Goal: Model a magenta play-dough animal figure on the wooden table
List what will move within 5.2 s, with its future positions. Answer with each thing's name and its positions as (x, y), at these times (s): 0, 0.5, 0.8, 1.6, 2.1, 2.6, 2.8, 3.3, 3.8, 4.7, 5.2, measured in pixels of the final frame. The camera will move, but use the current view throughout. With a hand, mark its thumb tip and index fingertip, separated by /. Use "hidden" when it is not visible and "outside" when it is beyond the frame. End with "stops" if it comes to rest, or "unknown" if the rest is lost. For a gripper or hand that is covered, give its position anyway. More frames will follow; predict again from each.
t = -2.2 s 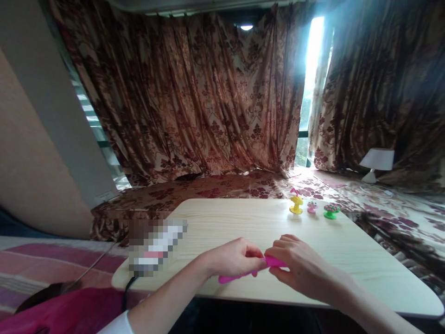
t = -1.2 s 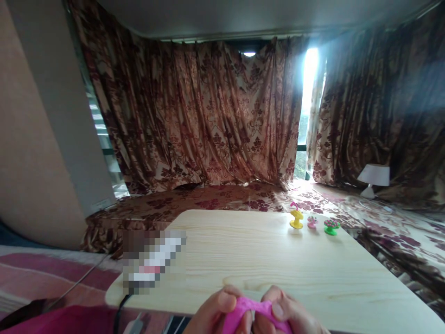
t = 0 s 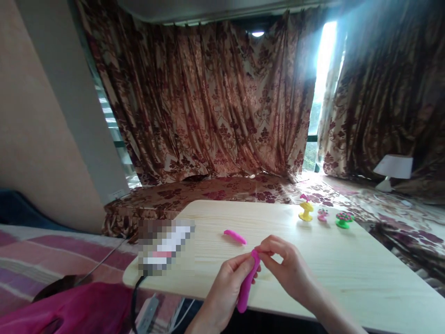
long magenta dough roll: (248, 279) (266, 280) (270, 251) (275, 251) (280, 264) (274, 268) (264, 267) (270, 262) (270, 266) (265, 260) (267, 258)
left hand: (254, 259)/(262, 260) (257, 252)/(265, 255) (251, 255)/(256, 260) (254, 257)/(259, 254) (261, 268)/(267, 269) (261, 269)/(269, 268) (256, 270)/(261, 250) (234, 271)/(237, 256) (233, 271)/(237, 258) (243, 265)/(246, 247) (263, 268)/(262, 248)
right hand: (261, 252)/(256, 256) (269, 269)/(258, 258) (273, 253)/(273, 256) (268, 256)/(268, 254) (278, 271)/(272, 262) (285, 275)/(274, 263) (272, 268)/(262, 249) (255, 264)/(252, 250) (251, 271)/(247, 253) (269, 248)/(267, 235) (271, 265)/(270, 245)

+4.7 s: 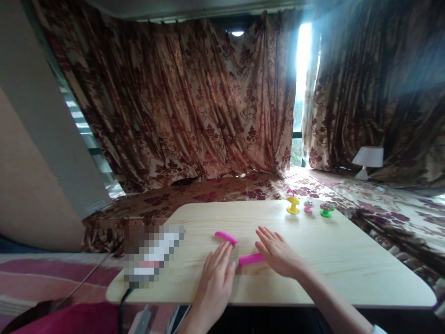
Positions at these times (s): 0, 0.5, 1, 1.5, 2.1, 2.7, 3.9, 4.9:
long magenta dough roll: (253, 259) (255, 258) (262, 262) (276, 252) (271, 248) (272, 260) stops
left hand: (232, 267)/(234, 248) (251, 268)/(251, 248) (255, 255)/(256, 244) (277, 246)/(280, 240) (274, 255)/(277, 253) (267, 275)/(267, 252) (257, 273)/(260, 258) (259, 274)/(262, 257)
right hand: (256, 247)/(255, 234) (259, 263)/(258, 244) (275, 274)/(264, 261) (275, 258)/(270, 252) (275, 266)/(269, 258) (289, 267)/(277, 253) (282, 275)/(274, 251) (286, 272)/(277, 252)

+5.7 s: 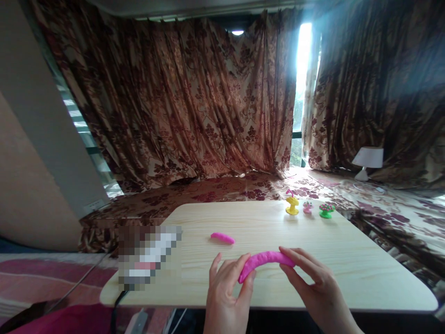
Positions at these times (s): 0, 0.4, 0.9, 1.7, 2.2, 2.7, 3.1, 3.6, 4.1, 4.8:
long magenta dough roll: (266, 257) (266, 265) (268, 266) (267, 270) (268, 268) (265, 260) (270, 261) (269, 258) (271, 244) (266, 247)
left hand: (252, 273)/(253, 257) (254, 277)/(258, 261) (255, 277)/(257, 263) (257, 279)/(259, 262) (257, 278)/(257, 259) (247, 272)/(248, 261) (254, 274)/(254, 263) (248, 271)/(247, 259) (257, 254)/(255, 238) (251, 252)/(256, 244)
right hand: (285, 269)/(279, 253) (281, 270)/(275, 251) (279, 276)/(271, 256) (270, 277)/(260, 262) (271, 274)/(262, 260) (285, 272)/(277, 254) (281, 272)/(273, 252) (284, 275)/(279, 254) (282, 250)/(276, 242) (277, 249)/(269, 244)

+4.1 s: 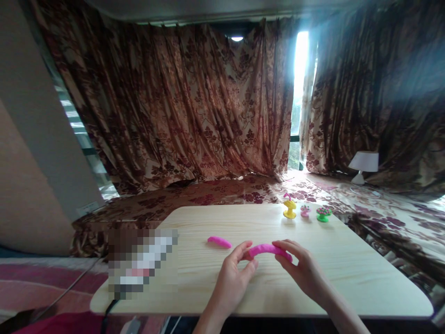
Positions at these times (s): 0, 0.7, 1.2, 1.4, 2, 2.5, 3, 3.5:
long magenta dough roll: (268, 249) (267, 251) (267, 259) stops
short magenta dough piece: (220, 241) (220, 241) (221, 243) (219, 244) (230, 247) (242, 271) (232, 275) (216, 254)
tiny pinch of magenta dough: hidden hidden hidden hidden hidden hidden (253, 273) (282, 244)
left hand: (254, 259)/(252, 242) (248, 256)/(253, 248) (223, 244)/(230, 242) (218, 248)/(227, 245) (233, 247)/(238, 242) (243, 266)/(252, 276) (238, 266)/(244, 284) (220, 250)/(225, 261)
right hand: (279, 254)/(273, 246) (275, 253)/(267, 248) (276, 254)/(267, 244) (268, 260)/(263, 255) (263, 264)/(253, 253) (249, 277)/(240, 273) (243, 273)/(241, 284) (281, 246)/(278, 244)

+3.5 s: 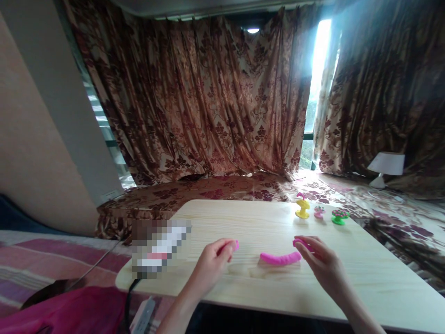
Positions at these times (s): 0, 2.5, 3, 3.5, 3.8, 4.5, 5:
short magenta dough piece: (233, 247) (237, 237) stops
left hand: (236, 243)/(240, 254) (237, 270)/(256, 255) (230, 257)/(254, 248) (230, 256)/(252, 241) (236, 268)/(265, 252) (237, 261)/(257, 246) (239, 263)/(257, 247)
right hand: (297, 245)/(293, 243) (239, 303)/(238, 261) (233, 304)/(228, 270) (224, 317)/(212, 296) (226, 290)/(222, 260) (222, 316)/(212, 291) (224, 305)/(215, 286)

